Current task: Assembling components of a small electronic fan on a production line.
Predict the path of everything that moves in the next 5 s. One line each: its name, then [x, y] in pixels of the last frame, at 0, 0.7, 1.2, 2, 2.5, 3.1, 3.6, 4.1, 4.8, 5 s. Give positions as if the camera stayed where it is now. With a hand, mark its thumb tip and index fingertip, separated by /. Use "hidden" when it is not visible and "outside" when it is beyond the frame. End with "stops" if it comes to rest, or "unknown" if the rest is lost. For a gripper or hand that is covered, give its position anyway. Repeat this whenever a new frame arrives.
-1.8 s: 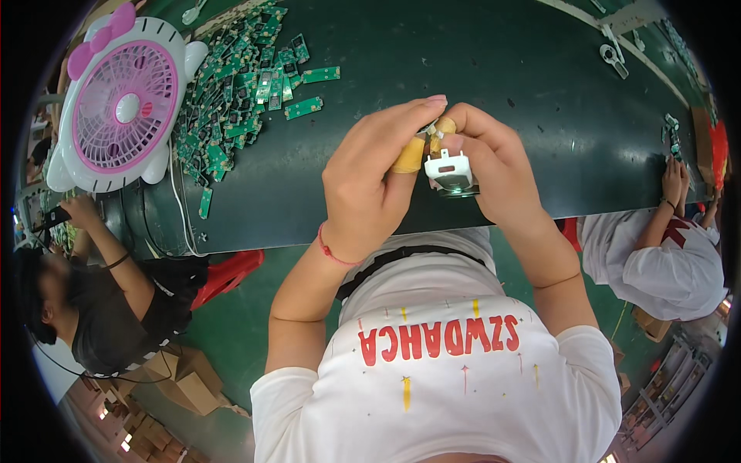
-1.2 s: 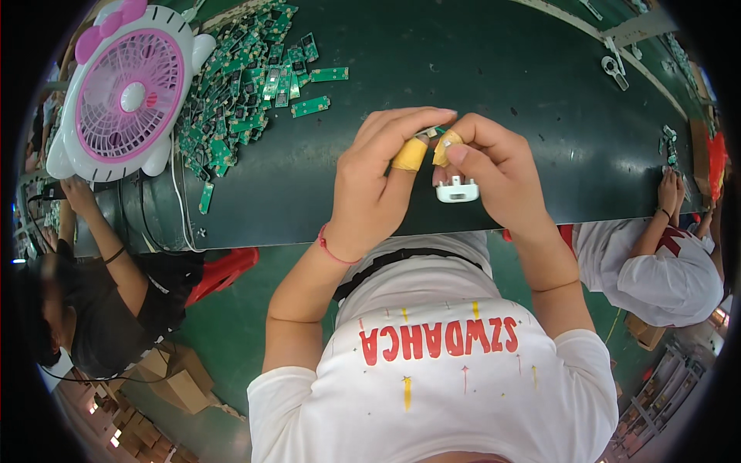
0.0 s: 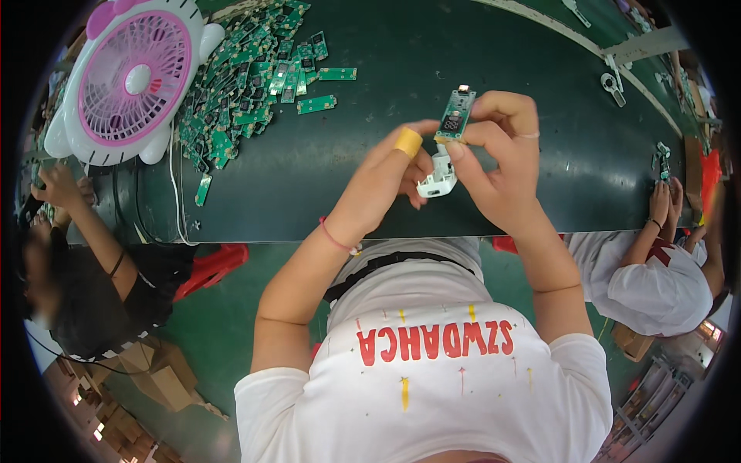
white fan housing with motor: [439, 175] [439, 170] [420, 135] [422, 122] [421, 89] outside outside stops
small green circuit board: [455, 116] [443, 121] [444, 161] [432, 150] [427, 130] outside outside stops
left hand: [411, 131]/[428, 122] [426, 148]/[437, 109] [417, 140]/[399, 78] [412, 115]/[403, 66] [432, 98]/[409, 50] [453, 82]/[462, 63] [447, 83]/[460, 67] [447, 87]/[462, 75] stops
right hand: [447, 148]/[452, 138] [455, 140]/[450, 129] [441, 160]/[435, 130] [432, 145]/[440, 117] [421, 124]/[417, 127] outside outside [460, 34]/[456, 38] [454, 44]/[453, 46] [454, 43]/[454, 46]

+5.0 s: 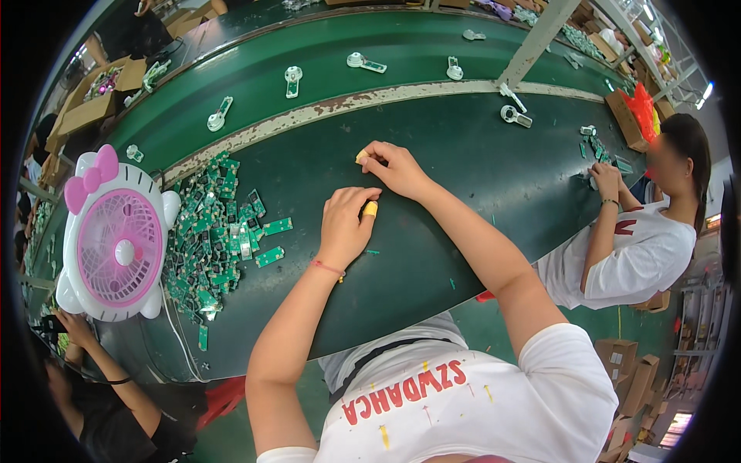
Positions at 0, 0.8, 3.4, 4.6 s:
white fan housing with motor: [474, 35] [474, 35] [474, 35] [402, 53]
right hand: [362, 161]/[364, 162] [366, 163]/[367, 163] [368, 157]/[366, 160] [400, 57]/[406, 50]

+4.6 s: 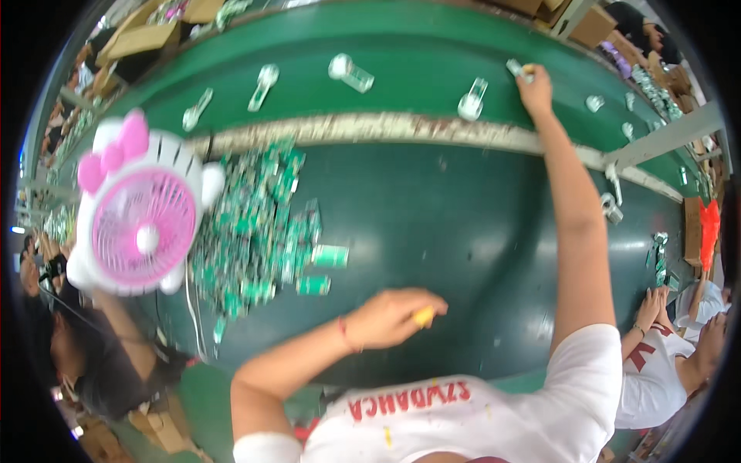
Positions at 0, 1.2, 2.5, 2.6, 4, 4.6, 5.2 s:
white fan housing with motor: [520, 72] [406, 378] [398, 440] [399, 440] [384, 448] [382, 407] [382, 417]
small green circuit board: [330, 256] [409, 318] [405, 379] [405, 380] [396, 389] [400, 371] [407, 382]
left hand: [428, 314]/[439, 309] [391, 324]/[402, 318] [393, 357]/[419, 351] [392, 356]/[419, 352] [387, 349]/[399, 334] [397, 334]/[410, 306] [400, 330]/[392, 290]
right hand: [512, 70]/[520, 65] [426, 317]/[420, 310] [416, 367]/[410, 367] [416, 368]/[410, 369] [411, 369]/[409, 365] [424, 342]/[416, 347] [414, 350]/[412, 323]

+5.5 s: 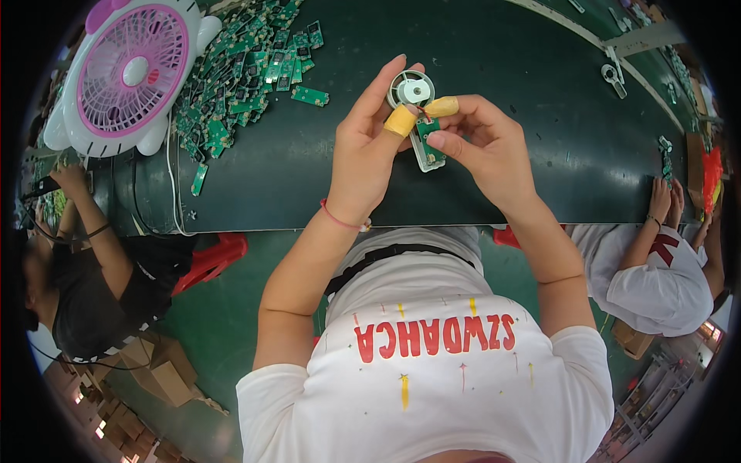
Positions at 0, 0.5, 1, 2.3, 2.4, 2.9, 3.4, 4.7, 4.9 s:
white fan housing with motor: [420, 118] [416, 110] [415, 99] outside outside outside outside hidden hidden
small green circuit board: [431, 141] [426, 135] [422, 125] outside outside outside outside hidden hidden
white fan housing with motor: hidden hidden hidden outside outside outside outside [410, 144] [413, 150]
left hand: [414, 109]/[400, 60] [407, 103]/[398, 54] [402, 98]/[388, 52] [443, 79]/[460, 68] [442, 78]/[459, 68] [440, 88]/[458, 74] [447, 86]/[462, 75] [430, 168]/[411, 83] [425, 175]/[410, 90]
right hand: [430, 140]/[429, 111] [428, 134]/[431, 106] [417, 126]/[439, 98] outside outside outside outside [415, 164]/[419, 134] [414, 169]/[419, 140]

